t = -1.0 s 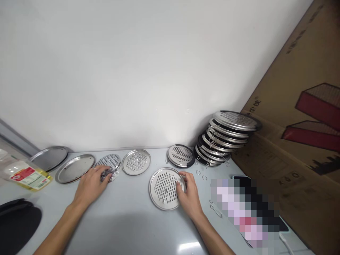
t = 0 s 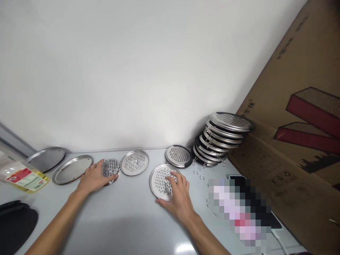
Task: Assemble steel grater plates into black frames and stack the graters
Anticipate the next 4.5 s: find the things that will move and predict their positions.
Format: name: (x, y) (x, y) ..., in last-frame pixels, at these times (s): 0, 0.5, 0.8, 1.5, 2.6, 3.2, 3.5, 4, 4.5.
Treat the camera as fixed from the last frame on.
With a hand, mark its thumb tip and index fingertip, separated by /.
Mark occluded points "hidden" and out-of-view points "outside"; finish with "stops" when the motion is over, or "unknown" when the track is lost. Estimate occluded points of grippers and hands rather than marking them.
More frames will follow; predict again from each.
flat perforated steel disc: (108, 170) (109, 169) (152, 196) (157, 186) (153, 201) (135, 234) (134, 233) (137, 229) (137, 229)
round steel tray: (73, 169) (73, 169) (73, 169) (74, 168) (139, 233) (140, 238) (139, 235) (140, 232) (140, 232)
left hand: (117, 173)/(103, 159) (118, 171)/(105, 156) (153, 214)/(153, 179) (94, 173)/(91, 166) outside outside/(128, 225) outside/(130, 226) (124, 249)/(133, 221) (124, 250)/(130, 217)
right hand: (160, 201)/(164, 180) (159, 200)/(164, 182) (164, 195)/(167, 208) (172, 185)/(175, 198) (171, 191)/(168, 187) (155, 231)/(155, 216) (152, 246)/(150, 215) (155, 246)/(152, 215) (151, 254)/(149, 222)

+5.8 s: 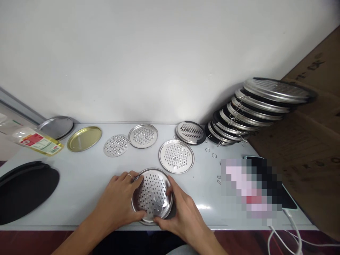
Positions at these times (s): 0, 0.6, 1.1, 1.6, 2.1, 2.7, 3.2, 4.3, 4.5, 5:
flat perforated steel disc: (153, 195) (152, 196) (153, 195) (153, 195) (154, 195) (155, 194) (155, 196) (155, 193) (153, 201) (154, 202)
left hand: (140, 209)/(144, 179) (139, 210)/(142, 178) (141, 209)/(143, 177) (139, 210)/(144, 178) (149, 212)/(146, 178) (149, 211)/(146, 178) (153, 212)/(149, 182) (142, 202)/(142, 184) (138, 204)/(138, 192) (158, 191)/(162, 179)
right hand: (161, 220)/(168, 175) (165, 216)/(170, 180) (164, 219)/(169, 181) (163, 221)/(167, 183) (161, 220)/(166, 208) (160, 218)/(166, 208) (160, 218)/(166, 209) (176, 214)/(169, 201) (178, 214)/(168, 200) (164, 230)/(164, 201)

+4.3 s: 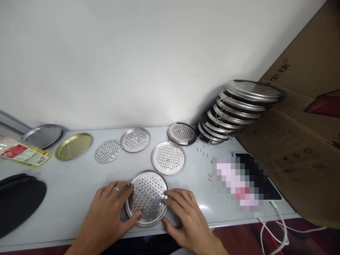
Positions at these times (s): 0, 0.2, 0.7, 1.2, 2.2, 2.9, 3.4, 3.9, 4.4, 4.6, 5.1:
slotted steel grater lid: (169, 158) (169, 158) (169, 158) (169, 158) (169, 158) (169, 157) (160, 189) (148, 203) (151, 197) (146, 201) (149, 209)
flat perforated steel disc: (148, 197) (146, 205) (146, 207) (147, 204) (147, 201) (149, 203) hidden hidden hidden hidden hidden
round steel tray: (147, 198) (146, 207) (146, 207) (147, 204) (146, 202) (148, 201) (141, 211) (148, 199) (150, 193) hidden hidden
left hand: (135, 208)/(135, 189) (130, 210)/(131, 198) (151, 195)/(155, 182) (152, 199)/(156, 183) (153, 186)/(158, 174) (174, 172)/(174, 175) (136, 175)/(137, 187) (130, 193)/(129, 191) (136, 183)/(136, 183) (134, 180)/(133, 178) (139, 185)/(141, 185)
right hand: (169, 217)/(162, 204) (171, 217)/(161, 203) (157, 234)/(157, 205) (157, 233)/(158, 205) (158, 228)/(160, 205) (166, 222)/(169, 203) (179, 196)/(178, 184) (163, 210)/(165, 183) (166, 191)/(169, 181) (160, 192)/(157, 189) (165, 192)/(166, 204)

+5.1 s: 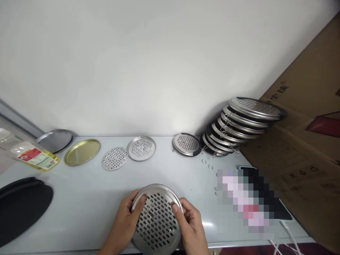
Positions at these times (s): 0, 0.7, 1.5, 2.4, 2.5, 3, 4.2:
slotted steel grater lid: (156, 221) (161, 216) (173, 208) (167, 214) (168, 213) (170, 216) hidden
round black frame: (22, 209) (22, 209) (89, 204) (161, 216) (162, 215) (165, 217) (161, 201)
left hand: (147, 194)/(147, 195) (133, 208)/(134, 195) (83, 204)/(79, 199) (155, 246)/(152, 192) (155, 246)/(152, 192) (152, 243)/(150, 196) (149, 190)/(146, 183)
right hand: (173, 204)/(173, 217) (177, 206)/(177, 195) (187, 198)/(186, 190) (175, 198)/(176, 183) (175, 198)/(177, 182) (180, 207)/(182, 191) (213, 203)/(215, 192)

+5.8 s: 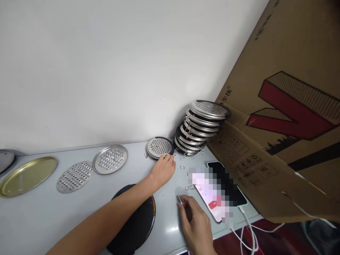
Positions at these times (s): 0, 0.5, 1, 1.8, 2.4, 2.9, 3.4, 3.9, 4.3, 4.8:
small wire clip: (180, 199) (154, 163) (139, 165) (141, 170) (140, 170) (141, 171) (138, 170) stops
small metal ring: (173, 156) (141, 162) (139, 167) (141, 172) (141, 172) (141, 173) (139, 172) stops
left hand: (175, 171)/(176, 165) (142, 165)/(143, 170) (138, 168)/(139, 174) (139, 173)/(142, 176) (138, 173)/(141, 175) (139, 174)/(143, 177) (139, 173)/(139, 178) stops
right hand: (182, 204)/(179, 200) (155, 165)/(155, 167) (142, 160)/(144, 162) (145, 160)/(147, 162) (144, 161)/(147, 163) (145, 162)/(148, 164) (142, 168)/(143, 169) (143, 170)/(143, 171) stops

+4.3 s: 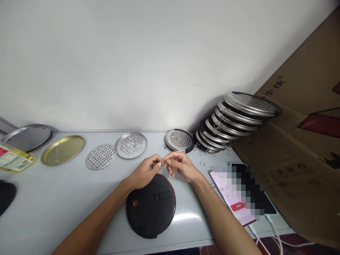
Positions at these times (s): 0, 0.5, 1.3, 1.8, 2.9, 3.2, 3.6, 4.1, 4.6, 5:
small metal ring: (162, 164) (162, 164) (162, 165) (163, 164) (162, 162) (160, 158) stops
left hand: (162, 163)/(161, 169) (162, 163)/(161, 168) (162, 164)/(161, 169) (162, 164)/(161, 168) (163, 163)/(163, 167) (160, 157)/(161, 158) (161, 159)/(160, 160) stops

